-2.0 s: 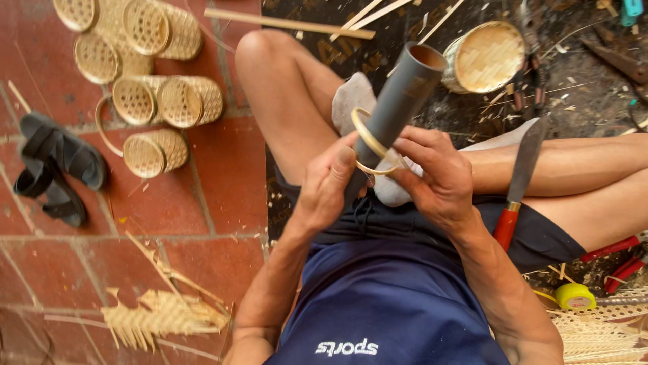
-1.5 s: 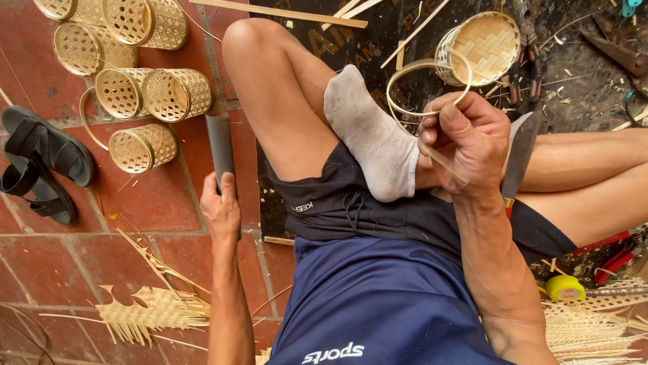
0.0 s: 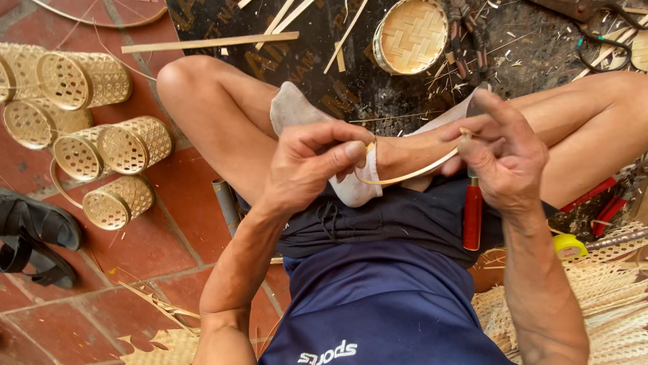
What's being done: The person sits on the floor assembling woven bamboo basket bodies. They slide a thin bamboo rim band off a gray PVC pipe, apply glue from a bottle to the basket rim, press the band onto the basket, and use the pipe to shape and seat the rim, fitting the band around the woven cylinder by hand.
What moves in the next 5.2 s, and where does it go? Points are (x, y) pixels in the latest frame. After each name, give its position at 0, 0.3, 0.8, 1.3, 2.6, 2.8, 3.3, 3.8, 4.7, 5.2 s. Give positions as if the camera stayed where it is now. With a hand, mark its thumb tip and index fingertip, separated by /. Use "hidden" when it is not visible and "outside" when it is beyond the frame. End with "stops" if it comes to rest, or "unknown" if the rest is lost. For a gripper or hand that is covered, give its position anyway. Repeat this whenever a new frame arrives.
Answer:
gray PVC pipe: (227, 208) (227, 208) (227, 208) (227, 208) (414, 128) (407, 134) (464, 257) (422, 169) (476, 169) (435, 221)
thin bamboo rim strip: (410, 175) (415, 192) (419, 180) hidden hidden hidden hidden outside outside hidden
thin bamboo rim strip: hidden hidden hidden hidden (507, 180) (485, 216) (433, 187) (418, 187) (441, 169) (422, 219)
left hand: (359, 148)/(371, 139) (364, 157)/(377, 147) (362, 184)/(372, 180) (158, 84)/(141, 70) (393, 137)/(416, 124) (385, 137)/(407, 140) (407, 238)/(419, 222) (383, 165)/(411, 166) (430, 185)/(442, 137) (416, 196)/(433, 225)
right hand: (464, 147)/(469, 110) (457, 147)/(448, 132) (449, 175)/(442, 163) outside (538, 185)/(543, 185) (598, 281)/(559, 260) (424, 93)/(414, 102) (495, 236)/(489, 229) (465, 181)/(512, 161) (433, 215)/(463, 171)

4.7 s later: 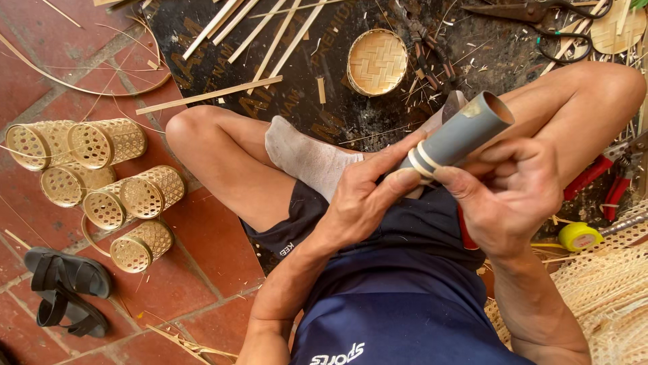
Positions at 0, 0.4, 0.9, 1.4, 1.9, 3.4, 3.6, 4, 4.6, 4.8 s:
gray PVC pipe: (440, 148) (423, 207) (366, 215) (227, 250) (264, 238) stops
thin bamboo rim strip: (422, 160) (417, 211) (353, 225) (382, 173) (387, 185) (389, 42) (390, 43) (389, 45) (389, 44) (390, 51)
left hand: (414, 175)/(418, 131) (409, 191)/(431, 217) (345, 227)/(360, 214) (226, 233)/(216, 234) (361, 187)/(367, 174) (370, 110)/(381, 89) (373, 106)/(380, 87) (372, 110)/(379, 93) (367, 119)/(378, 99) (366, 121)/(378, 99)
right hand: (446, 167)/(486, 141) (424, 204)/(444, 159) (389, 198)/(376, 180) (399, 146)/(397, 123) (406, 170)/(395, 148) (398, 108)/(397, 105) (398, 109)/(397, 104) (398, 110)/(394, 105) (396, 110)/(394, 104) (396, 115)/(397, 110)

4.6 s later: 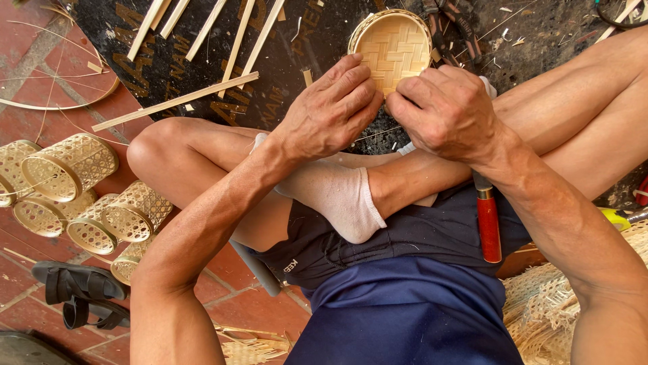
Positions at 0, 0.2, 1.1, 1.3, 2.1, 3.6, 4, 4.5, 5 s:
thin bamboo rim strip: (391, 14) (392, 23) (383, 16) (378, 8) hidden (326, 66) (328, 63) (331, 58) (334, 53)
woven bamboo basket with solid herringbone base: (391, 52) (391, 54) (383, 51) (378, 44) (318, 159) (328, 102) (344, 87) (338, 89) (335, 85)
left hand: (365, 117)/(378, 91) (364, 117)/(377, 91) (359, 109)/(373, 90) (364, 107)/(374, 87) (328, 233)/(322, 228) (325, 133)/(321, 133) (349, 118)/(340, 122) (341, 134)/(334, 124) (344, 138)/(341, 114)
right hand: (401, 106)/(398, 101) (402, 115)/(402, 111) (393, 107)/(393, 101) (392, 94)/(394, 89) (363, 215)/(352, 200) (354, 134)/(353, 131) (371, 115)/(367, 113) (366, 113)/(361, 110) (366, 108)/(360, 105)

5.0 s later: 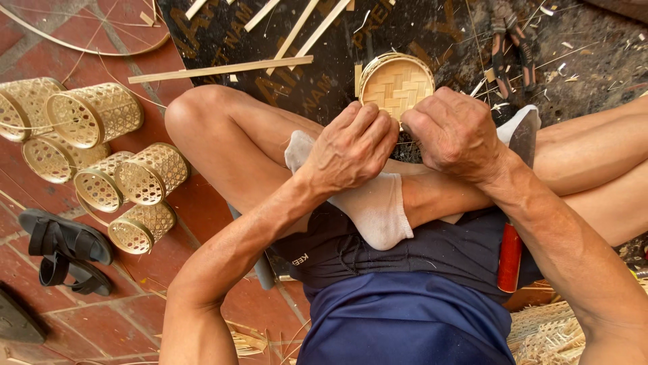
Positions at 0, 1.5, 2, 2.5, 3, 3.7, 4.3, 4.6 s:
left hand: (386, 144)/(389, 120) (386, 130)/(386, 111) (381, 119)/(380, 114) (384, 114)/(389, 91) (380, 115)/(391, 94) (382, 114)/(390, 104) (386, 124)/(392, 115) (387, 120)/(393, 112)
right hand: (414, 119)/(411, 115) (409, 116)/(409, 110) (397, 108)/(419, 120) (398, 104)/(415, 113) (399, 103)/(415, 114) (400, 119)/(409, 116) (407, 125)/(407, 119) (407, 123)/(411, 114)

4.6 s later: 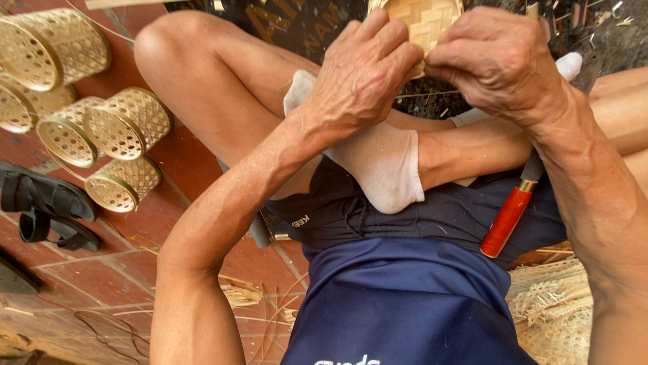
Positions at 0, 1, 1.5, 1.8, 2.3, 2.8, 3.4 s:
woven bamboo basket with solid herringbone base: (418, 24) (406, 17) (410, 21) (412, 22) (415, 20) (412, 41) (409, 42)
left hand: (406, 67)/(414, 55) (400, 51)/(406, 31) (394, 51)/(403, 29) (395, 56)/(404, 36) (397, 55)/(401, 44) (383, 62)/(402, 50) (381, 84)/(388, 74)
right hand: (429, 70)/(436, 59) (429, 46)/(426, 27) (422, 48)/(419, 43) (431, 48)/(420, 41) (428, 52)/(425, 43) (424, 67)/(421, 67) (418, 78)/(421, 73)

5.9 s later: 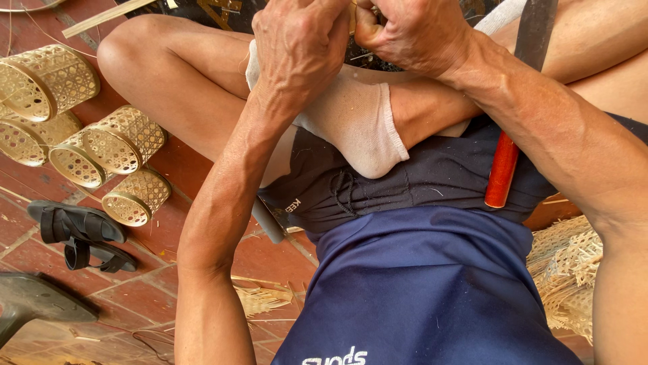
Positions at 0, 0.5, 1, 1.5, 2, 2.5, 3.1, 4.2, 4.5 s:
woven bamboo basket with solid herringbone base: (356, 12) (357, 16) (359, 18) outside outside outside outside (295, 103) (295, 92)
left hand: (340, 11)/(343, 5) (343, 16)/(344, 9) (347, 19)/(346, 13) (346, 25)/(356, 6) (349, 36)/(355, 23) (345, 46)/(346, 31) (344, 32)/(341, 22) (299, 160)/(282, 136) (301, 136)/(285, 111)

